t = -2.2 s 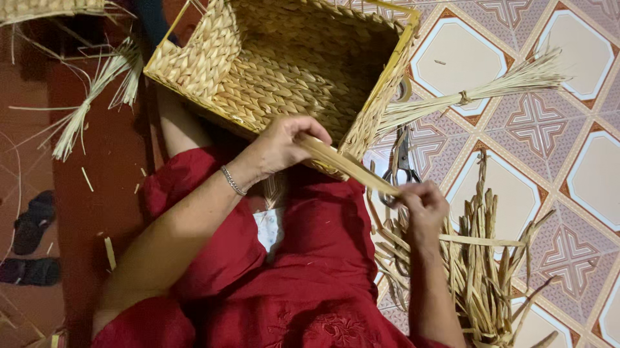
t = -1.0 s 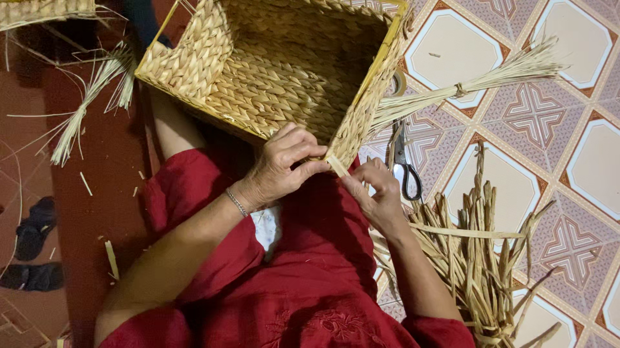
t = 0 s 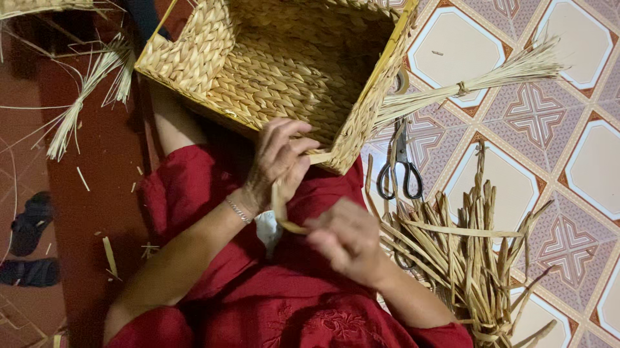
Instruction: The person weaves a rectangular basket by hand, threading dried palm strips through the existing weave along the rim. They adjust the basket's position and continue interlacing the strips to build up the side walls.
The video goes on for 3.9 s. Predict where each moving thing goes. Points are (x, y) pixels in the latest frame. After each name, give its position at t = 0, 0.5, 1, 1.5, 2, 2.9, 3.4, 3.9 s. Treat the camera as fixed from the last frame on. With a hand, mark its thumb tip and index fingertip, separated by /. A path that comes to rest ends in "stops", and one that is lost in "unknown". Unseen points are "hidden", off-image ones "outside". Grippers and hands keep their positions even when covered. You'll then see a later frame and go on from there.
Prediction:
rectangular woven basket with yellow wire rim: (279, 72) (278, 67) (273, 67) (263, 104) (261, 127) (261, 128) (261, 130) (264, 122)
long flat dried palm strip: (281, 198) (264, 152) (286, 124) (326, 123) (275, 51) (211, 4) outside outside
left hand: (310, 158)/(313, 141) (228, 106)/(241, 101) (262, 113)/(273, 110) (299, 131)/(312, 113) (206, 46)/(225, 44) outside outside (329, 18)/(329, 21)
right hand: (309, 226)/(315, 222) (329, 173)/(363, 140) (360, 147)/(375, 121) (377, 98)/(377, 81) (365, 88)/(369, 69) (361, 57)/(362, 52) stops

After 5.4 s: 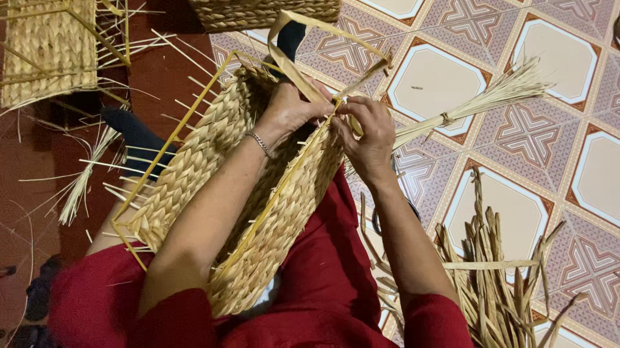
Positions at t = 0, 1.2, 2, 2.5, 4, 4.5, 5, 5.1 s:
long flat dried palm strip: (286, 53) (361, 201) (355, 185) (373, 172) (295, 82) (236, 46) (228, 51) (226, 46)
left hand: (328, 110)/(326, 101) (326, 118)/(335, 105) (330, 120)/(329, 112) (328, 122)/(331, 104) (263, 41)/(288, 51) outside (143, 3)/outside (142, 21)/outside
right hand: (334, 121)/(342, 114) (379, 273)/(383, 276) (344, 153)/(345, 166) (366, 154)/(367, 169) (341, 114)/(340, 111) (336, 112)/(340, 112) (334, 120)/(341, 114) (335, 119)/(341, 114)

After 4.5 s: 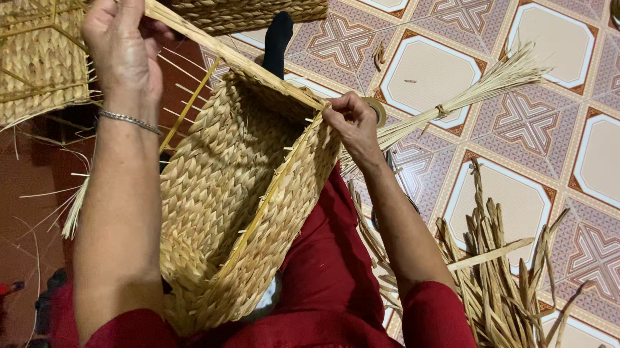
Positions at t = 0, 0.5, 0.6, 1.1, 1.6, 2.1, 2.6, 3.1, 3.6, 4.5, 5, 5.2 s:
long flat dried palm strip: (218, 48) (210, 54) (208, 50) (232, 41) (257, 42) (290, 32) (315, 23) (294, 35) (337, 151) (351, 184) (343, 172) (344, 173)
left hand: outside/(138, 1) (118, 10)/outside (119, 29)/(98, 6) (183, 41)/(221, 65) (310, 111)/(303, 98) (318, 114)/(310, 100) (321, 116)/(315, 102) (322, 114)/(319, 102) (319, 123)/(317, 107) (325, 131)/(314, 128) (320, 126)/(309, 127) (321, 128)/(314, 115)
right hand: (327, 109)/(331, 109) (325, 118)/(332, 112) (326, 116)/(333, 111) (325, 119)/(332, 110) (325, 120)/(340, 115) (324, 122)/(333, 117) (324, 122)/(331, 117) (327, 123)/(335, 121) (373, 219)/(370, 222) (358, 181)/(356, 160) (338, 160)/(344, 170) (338, 162)/(343, 172)

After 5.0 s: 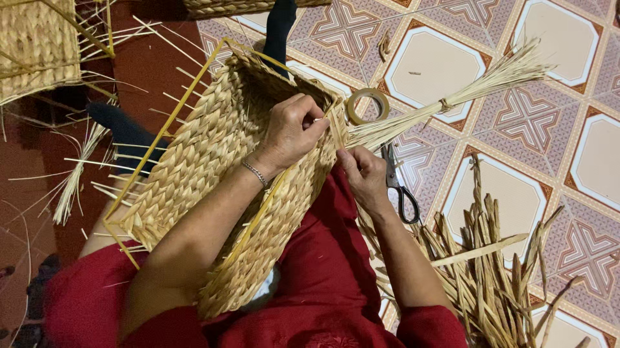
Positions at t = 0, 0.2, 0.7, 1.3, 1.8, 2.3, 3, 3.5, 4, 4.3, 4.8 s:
long flat dried palm strip: (347, 164) (348, 166) (305, 158) (245, 90) (207, 79) (196, 77) (261, 70) (293, 42) (278, 69) (296, 61) (305, 50)
left hand: (326, 117)/(315, 118) (327, 119)/(320, 106) (313, 103)/(314, 100) (211, 67)/(221, 76) (146, 46)/(83, 24) (116, 50)/(107, 50) (308, 115)/(307, 108) (315, 123)/(309, 108) (318, 112)/(317, 103) (318, 122)/(317, 106) (316, 111)/(316, 109)
right hand: (341, 153)/(346, 162) (342, 154)/(346, 165) (347, 119)/(338, 122) (336, 98)/(337, 97) (324, 124)/(335, 95) (325, 125)/(336, 95) (327, 126)/(337, 92) (323, 126)/(345, 107) (323, 135)/(330, 128) (324, 134)/(331, 127) (325, 128)/(331, 126)

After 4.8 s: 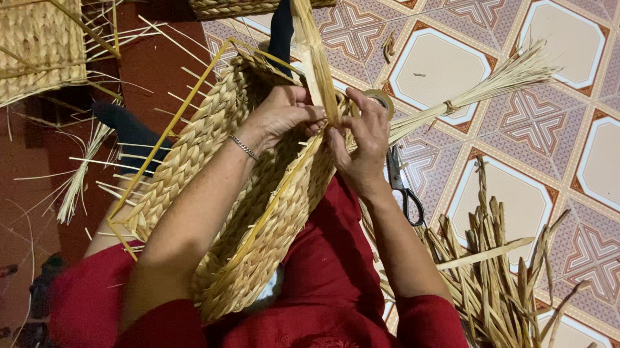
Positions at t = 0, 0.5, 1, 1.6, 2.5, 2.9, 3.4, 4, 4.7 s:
long flat dried palm strip: (313, 48) (309, 52) (353, 163) (343, 169) (344, 166) (342, 173) (341, 184) (254, 168) (205, 50)
left hand: (324, 110)/(323, 108) (327, 108)/(325, 107) (330, 115)/(332, 108) (326, 121)/(328, 110) (327, 128)/(325, 119) (322, 128)/(321, 134) (326, 123)/(330, 114) (314, 110)/(310, 113) (220, 46)/(220, 46)
right hand: (332, 128)/(339, 126) (347, 137)/(351, 138) (399, 220)/(403, 222) (363, 179)/(364, 157) (347, 172)/(354, 181) (347, 191)/(357, 208) (342, 203)/(346, 218) (357, 130)/(351, 115) (332, 132)/(345, 95)

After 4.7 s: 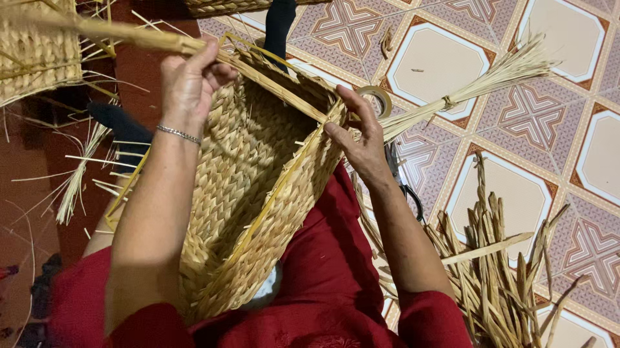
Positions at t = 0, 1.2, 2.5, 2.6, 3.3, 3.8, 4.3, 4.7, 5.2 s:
long flat dried palm strip: (199, 48) (252, 54) (277, 45) (264, 58) (286, 61) (282, 81) (347, 165) (363, 181) (352, 184)
left hand: (213, 44)/(214, 44) (252, 69)/(273, 82) (314, 117)/(309, 111) (310, 128)/(307, 119) (317, 132)/(309, 120) (318, 131)/(315, 120) (321, 129)/(322, 121) stops
right hand: (328, 129)/(341, 92) (328, 130)/(344, 90) (324, 131)/(344, 90) (323, 138)/(345, 91) (320, 137)/(357, 90) (325, 142)/(334, 141) (386, 204)/(390, 208) (411, 230)/(414, 231) (367, 195)/(367, 174)

